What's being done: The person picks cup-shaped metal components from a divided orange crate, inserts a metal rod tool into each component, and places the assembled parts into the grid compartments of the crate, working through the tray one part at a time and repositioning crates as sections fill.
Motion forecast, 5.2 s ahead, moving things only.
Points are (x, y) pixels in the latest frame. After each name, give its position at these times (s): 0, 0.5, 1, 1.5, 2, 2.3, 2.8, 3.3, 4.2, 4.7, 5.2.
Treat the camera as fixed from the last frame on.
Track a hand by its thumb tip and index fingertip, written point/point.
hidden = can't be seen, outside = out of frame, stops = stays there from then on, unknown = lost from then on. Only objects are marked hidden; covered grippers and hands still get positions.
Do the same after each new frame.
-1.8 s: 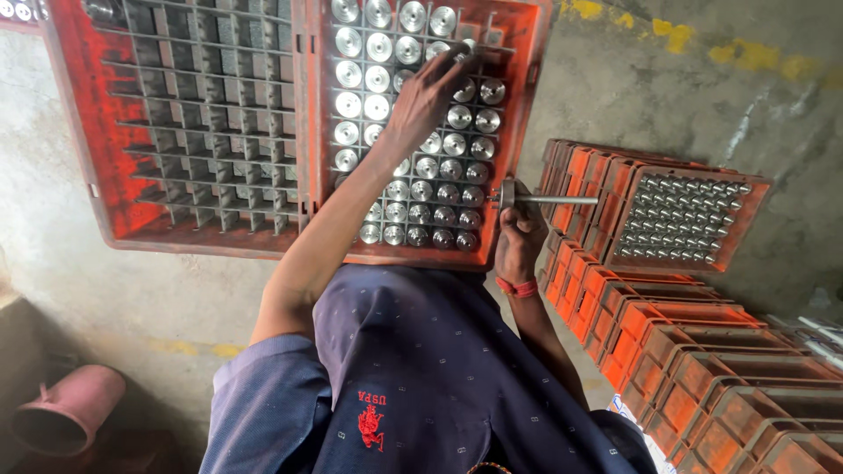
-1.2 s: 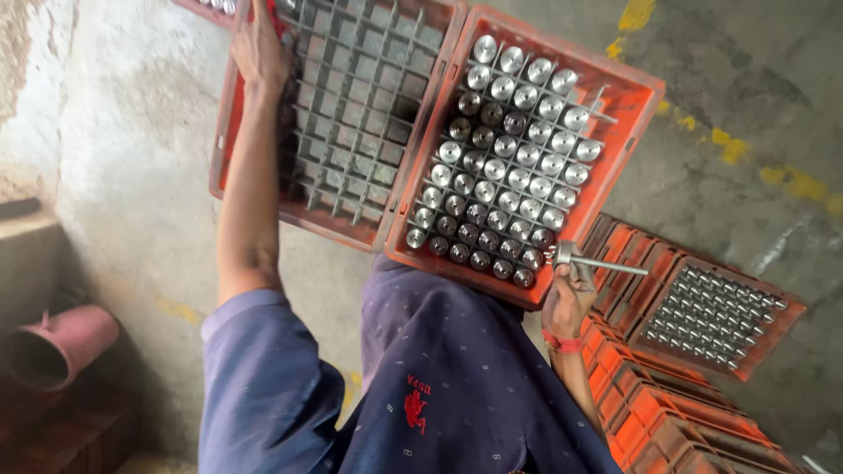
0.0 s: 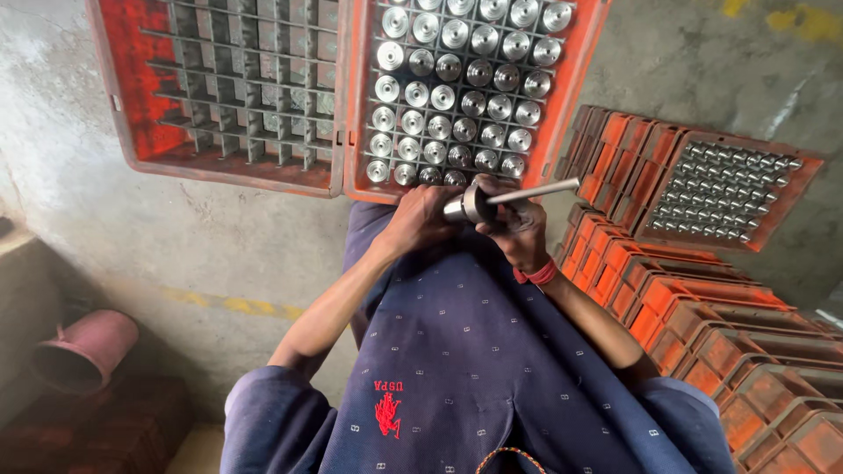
metal rod tool with pinned head: (507, 198) (550, 158) (594, 144) (581, 163) (574, 190) (549, 175) (508, 190) (592, 155) (597, 168) (563, 177) (518, 146)
cup-shaped metal component: (456, 208) (480, 169) outside outside stops
cup-shaped metal component: hidden hidden hidden hidden hidden (274, 72) (454, 203) (469, 161) outside stops
left hand: (457, 225)/(467, 191) (477, 193)/(475, 163) (518, 23)/outside outside unknown
right hand: (473, 226)/(481, 182) (518, 178)/(526, 148) (560, 159)/(574, 132) (550, 178)/(563, 152) (539, 204)/(553, 175) (514, 195)/(528, 163) (472, 221)/(484, 175) (557, 176)/(572, 140) (568, 186)/(577, 158) (537, 195)/(547, 169) (484, 180)/(492, 139)

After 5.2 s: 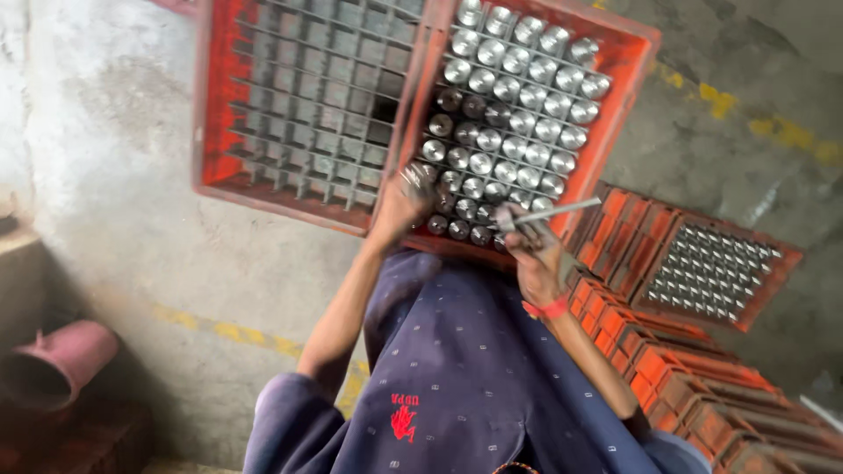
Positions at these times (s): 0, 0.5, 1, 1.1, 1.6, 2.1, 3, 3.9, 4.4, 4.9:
metal rod tool with pinned head: (537, 215) (521, 270) (628, 236) (634, 239) (594, 264) (473, 291) (529, 291) (543, 278) (601, 299) (690, 311)
orange divided crate: (514, 129) (514, 129) (514, 129) (514, 129) (514, 129) (514, 129) (534, 236) (581, 271) (531, 276) (707, 303)
cup-shaped metal component: (419, 178) (473, 270) (498, 155) (540, 106) (596, 62) hidden hidden hidden hidden hidden
left hand: (435, 190)/(428, 182) (468, 284)/(485, 251) (510, 168)/(501, 129) (540, 121)/(545, 82) (488, 163)/(489, 143) (428, 250)/(428, 216) (462, 317)/(468, 300) unknown
right hand: (505, 240)/(515, 206) (487, 289)/(501, 253) (594, 242)/(604, 229) (614, 240)/(611, 240) (563, 266)/(568, 262) (446, 284)/(444, 302) (508, 287)/(501, 288) (546, 299)/(556, 274) (600, 304)/(596, 284) (736, 332)/(743, 332)

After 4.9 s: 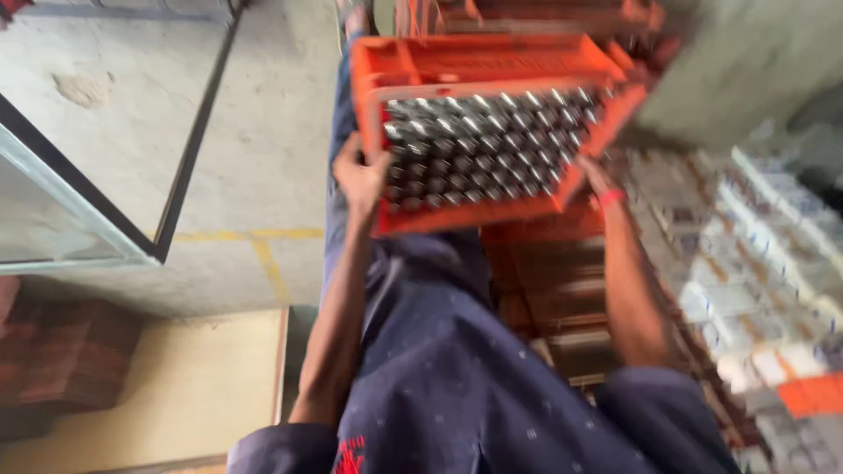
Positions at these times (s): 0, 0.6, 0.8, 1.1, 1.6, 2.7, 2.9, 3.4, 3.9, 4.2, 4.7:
metal rod tool with pinned head: (475, 153) (631, 128) (679, 120) (603, 120) (292, 239) outside outside (199, 142) (179, 249) outside outside
orange divided crate: (490, 142) (566, 124) (568, 101) (533, 151) stops
left hand: (382, 155)/(370, 136) (455, 133)/(432, 113) (331, 230)/(311, 222) (356, 304)/(346, 308) (239, 287)/(252, 269) (145, 271)/(156, 270) (175, 273)/(182, 271) (73, 272)/(74, 271) (26, 283)/(38, 279) (67, 309)/(88, 305) outside
right hand: (574, 145)/(590, 139) (641, 125)/(663, 102) (666, 99)/(693, 105) (599, 89)/(571, 103) (272, 244)/(288, 238) outside outside (168, 152)/(189, 150) (109, 196)/(116, 180) outside outside

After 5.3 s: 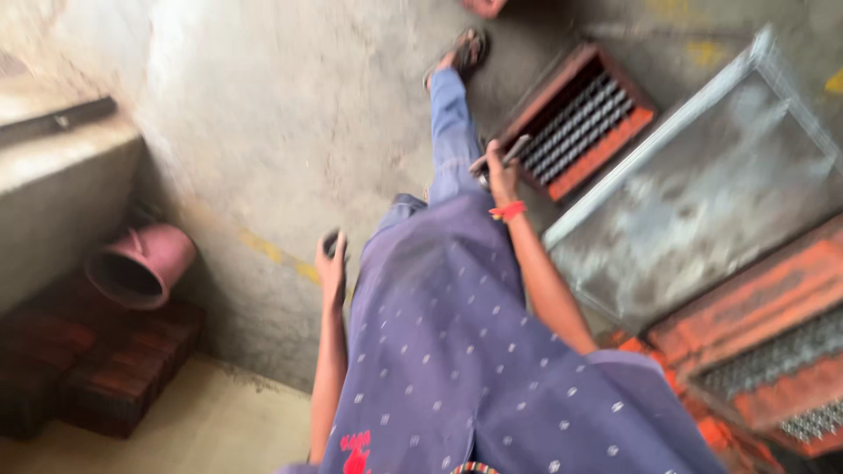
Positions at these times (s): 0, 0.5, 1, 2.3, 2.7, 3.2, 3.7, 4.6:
metal rod tool with pinned head: (501, 155) (548, 12) hidden (423, 300) (493, 350) (518, 341) (554, 333) (580, 370)
orange divided crate: hidden outside hidden (340, 142) (518, 229) (613, 242) (661, 256) (629, 230)
left hand: (339, 229)/(338, 223) (297, 257)/(288, 267) (253, 25)/(244, 17) outside (548, 125)/(538, 110) (688, 175)/(694, 151) (637, 172)/(672, 126) (611, 188)/(590, 137)
right hand: (490, 119)/(471, 155) outside unknown

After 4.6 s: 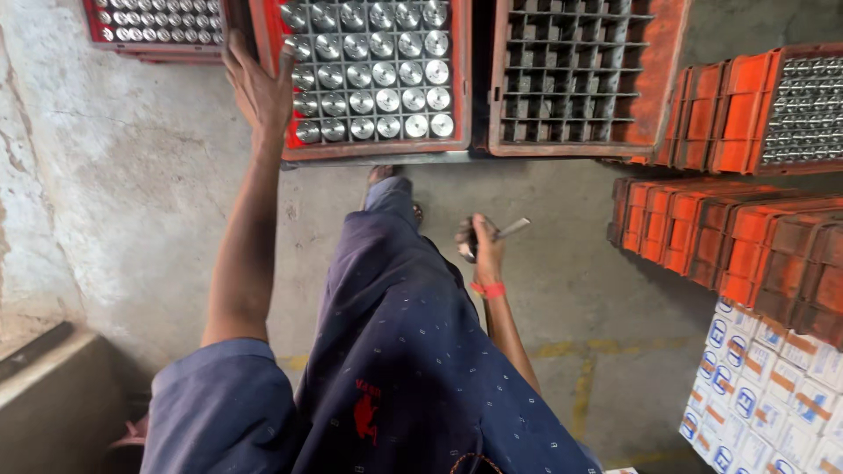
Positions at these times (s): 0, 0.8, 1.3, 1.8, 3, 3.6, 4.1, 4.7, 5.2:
metal rod tool with pinned head: (493, 236) (679, 68) (659, 57) (656, 70) (576, 107) (596, 95) (609, 99) (560, 106) (602, 110)
orange divided crate: (580, 66) (597, 5) outside (565, 10) (581, 4) stops
orange divided crate: (366, 66) (377, 47) (378, 47) (380, 61) (384, 46) stops
cup-shaped metal component: hidden hidden (437, 141) (437, 141) (443, 134) (506, 111) (567, 139) (539, 136) (493, 128)
left hand: (293, 40)/(224, 13) (279, 62)/(256, 69) (275, 67)/(261, 93) (274, 72)/(250, 99) (444, 143)/(441, 131) (516, 119)/(503, 119) (567, 155)/(551, 132) (544, 156)/(526, 132) (470, 157)/(476, 145)
right hand: (479, 213)/(468, 220) (654, 56)/(679, 28) (624, 61)/(634, 42) (625, 73)/(632, 59) (559, 93)/(543, 114) (567, 89)/(557, 80) (574, 93)/(568, 81) (534, 104)/(527, 94) (582, 94)/(572, 88)

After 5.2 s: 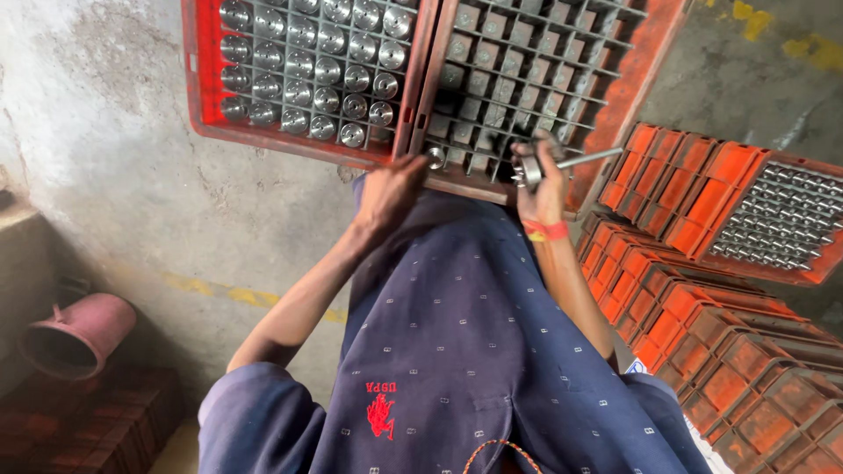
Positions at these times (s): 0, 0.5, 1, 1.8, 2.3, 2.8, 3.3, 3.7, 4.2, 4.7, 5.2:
metal rod tool with pinned head: (560, 165) (550, 173) (552, 165) (566, 171) (563, 168) (549, 169) (540, 172) (559, 175) (588, 168) (565, 175) (555, 183)
cup-shaped metal component: (381, 113) (381, 116) (461, 167) (519, 194) (458, 163) stops
cup-shaped metal component: (385, 84) (385, 84) (385, 84) (385, 84) (385, 84) (386, 82) (427, 137) (499, 196) (476, 174) (476, 166) (476, 166)
cup-shaped metal component: (391, 54) (391, 54) (391, 54) (391, 54) (391, 54) (391, 54) (391, 54) (391, 54) (391, 54) (391, 54) (349, 85)
left hand: (415, 172)/(424, 162) (390, 120)/(379, 98) (463, 171)/(458, 151) (517, 211)/(512, 183) (430, 173)/(443, 160) (389, 93)/(374, 69) (450, 149)/(439, 140) (501, 210)/(495, 189) (467, 192)/(478, 158) (380, 95)/(377, 76) (378, 99)/(352, 70)
right hand: (545, 143)/(540, 133) (541, 154)/(516, 165) (545, 143)/(524, 131) (550, 152)/(527, 152) (554, 144)/(544, 142) (539, 146)/(528, 143) (527, 149)/(515, 145) (548, 151)/(527, 147) (586, 146)/(567, 139) (563, 153)/(547, 149) (550, 160)/(534, 155)

